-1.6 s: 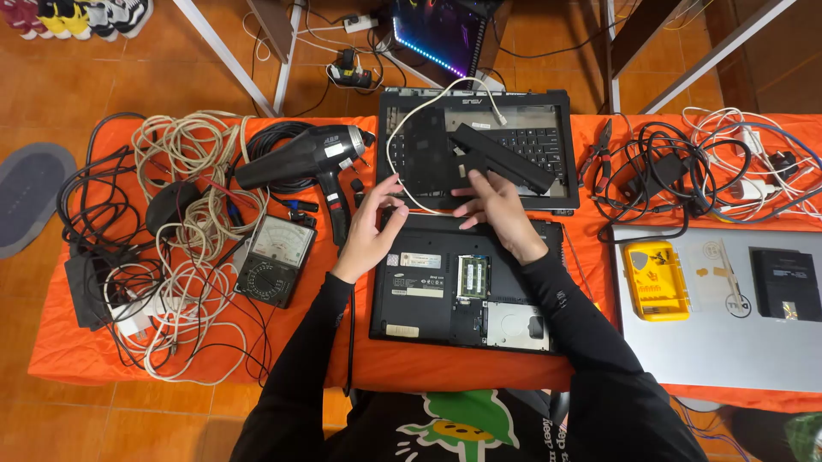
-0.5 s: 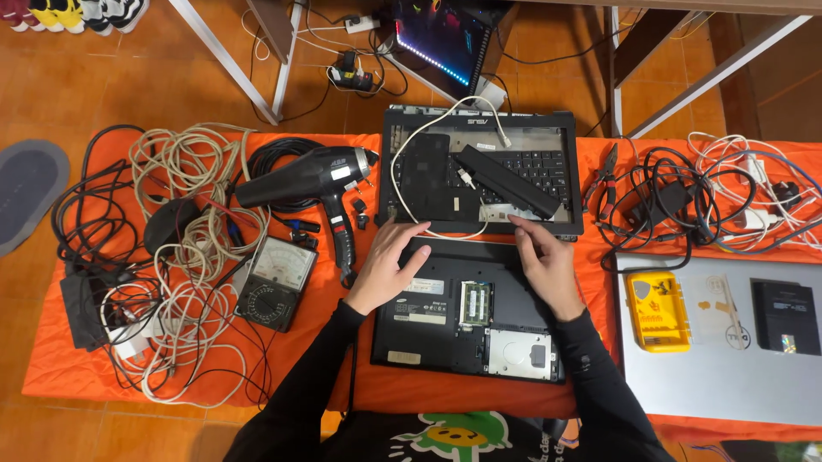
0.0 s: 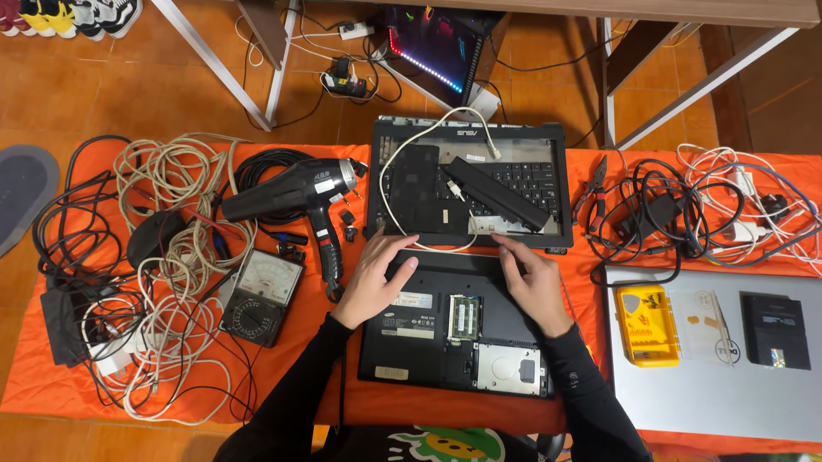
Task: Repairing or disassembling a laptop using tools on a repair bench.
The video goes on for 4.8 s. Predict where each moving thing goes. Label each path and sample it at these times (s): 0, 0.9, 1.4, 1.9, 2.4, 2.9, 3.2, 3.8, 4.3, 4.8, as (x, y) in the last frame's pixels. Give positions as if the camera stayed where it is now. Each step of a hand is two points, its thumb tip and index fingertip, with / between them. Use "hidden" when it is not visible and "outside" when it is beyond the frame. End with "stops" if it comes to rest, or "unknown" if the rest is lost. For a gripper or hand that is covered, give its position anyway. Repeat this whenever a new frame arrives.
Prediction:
left hand: (414, 262)/(415, 238) (416, 258)/(421, 241) (415, 257)/(419, 242) (413, 257)/(418, 243) (412, 257)/(417, 243) (414, 257)/(419, 243) (416, 265)/(420, 252) (419, 263)/(422, 245) (470, 415)/(459, 338) (493, 427)/(489, 344)
right hand: (504, 252)/(497, 234) (515, 267)/(510, 251) (511, 268)/(504, 251) (508, 271)/(500, 252) (505, 273)/(499, 256) (504, 274)/(497, 256) (504, 272)/(497, 255) (550, 306)/(548, 285) (538, 311)/(536, 293) (530, 310)/(525, 293)

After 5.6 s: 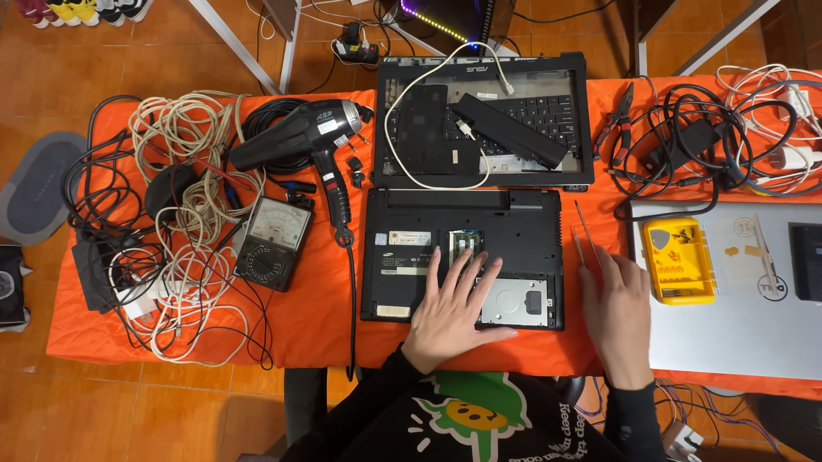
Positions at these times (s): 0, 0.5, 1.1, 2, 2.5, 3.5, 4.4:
yellow-handled screwdriver: (596, 261) (586, 270) (582, 251) (582, 258) (517, 276) (479, 300) (611, 263)
left hand: (514, 337)/(494, 260) (511, 336)/(491, 261) (500, 340)/(479, 262) (501, 337)/(483, 260) (490, 330)/(473, 265) (450, 276)/(455, 271) (496, 337)/(464, 255)
right hand: (585, 272)/(600, 249) (583, 266)/(592, 258) (581, 250)/(587, 236) (594, 256)/(598, 258) (535, 290)/(527, 272) (499, 314)/(503, 301) (665, 281)/(651, 273)

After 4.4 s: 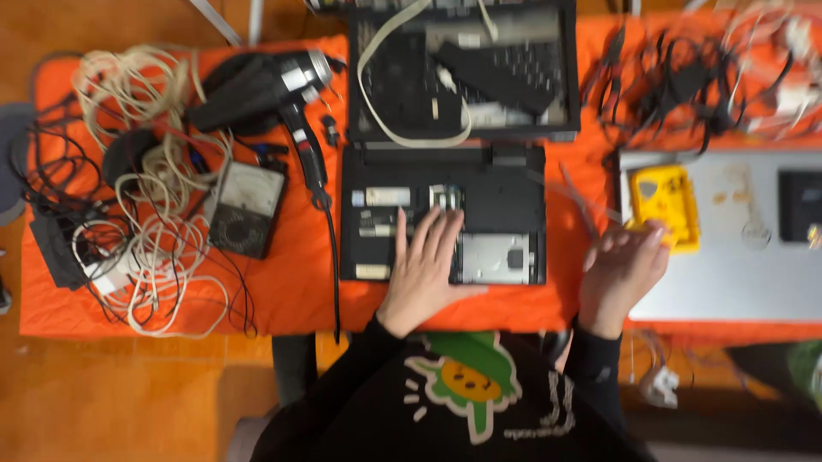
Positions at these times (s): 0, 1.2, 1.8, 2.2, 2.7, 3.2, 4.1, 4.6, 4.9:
yellow-handled screwdriver: (616, 231) (631, 262) (606, 259) (604, 259) (588, 247) (565, 252) stops
left hand: (486, 296)/(453, 214) (487, 279)/(447, 215) stops
right hand: (661, 233)/(647, 226) (671, 270)/(661, 264) (631, 259)/(632, 258) (631, 261)/(629, 258) (595, 242)/(601, 238) (554, 255)/(567, 243) (568, 253)/(580, 242) (562, 254)/(584, 244) (560, 260)/(583, 239)

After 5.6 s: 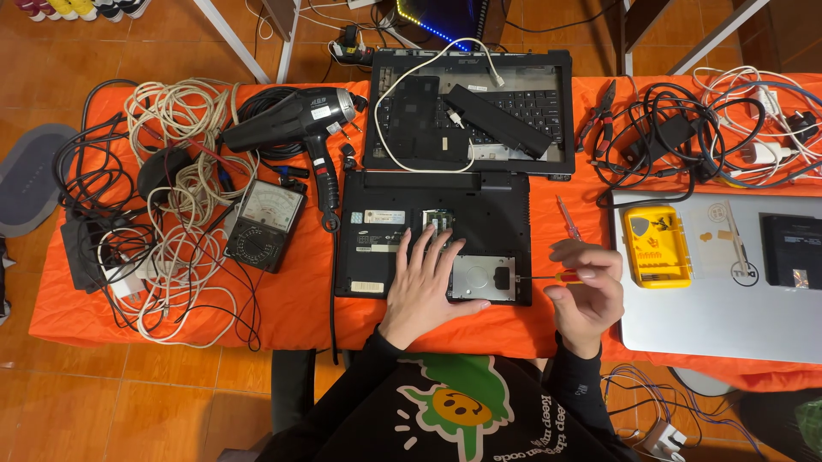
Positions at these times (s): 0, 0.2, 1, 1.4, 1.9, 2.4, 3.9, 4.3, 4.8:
right hand: (549, 291)/(579, 267) (551, 282)/(578, 266) (569, 280)/(588, 256) (555, 277)/(590, 261) (550, 283)/(584, 264) (556, 285)/(584, 263) (551, 277)/(583, 263) (554, 281)/(588, 261) (568, 278)/(598, 262)

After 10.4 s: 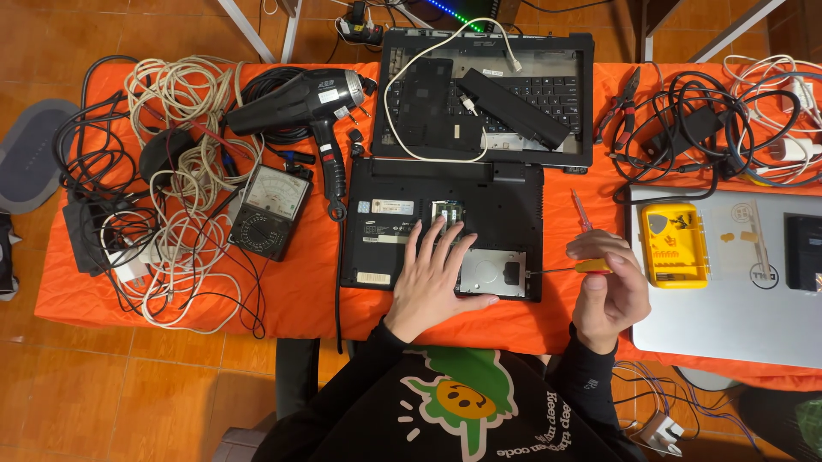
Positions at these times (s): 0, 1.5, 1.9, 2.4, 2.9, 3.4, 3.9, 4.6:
right hand: (588, 276)/(610, 253) (566, 282)/(604, 263) (584, 279)/(611, 256) (586, 274)/(609, 254) (586, 273)/(608, 256) (586, 272)/(613, 253) stops

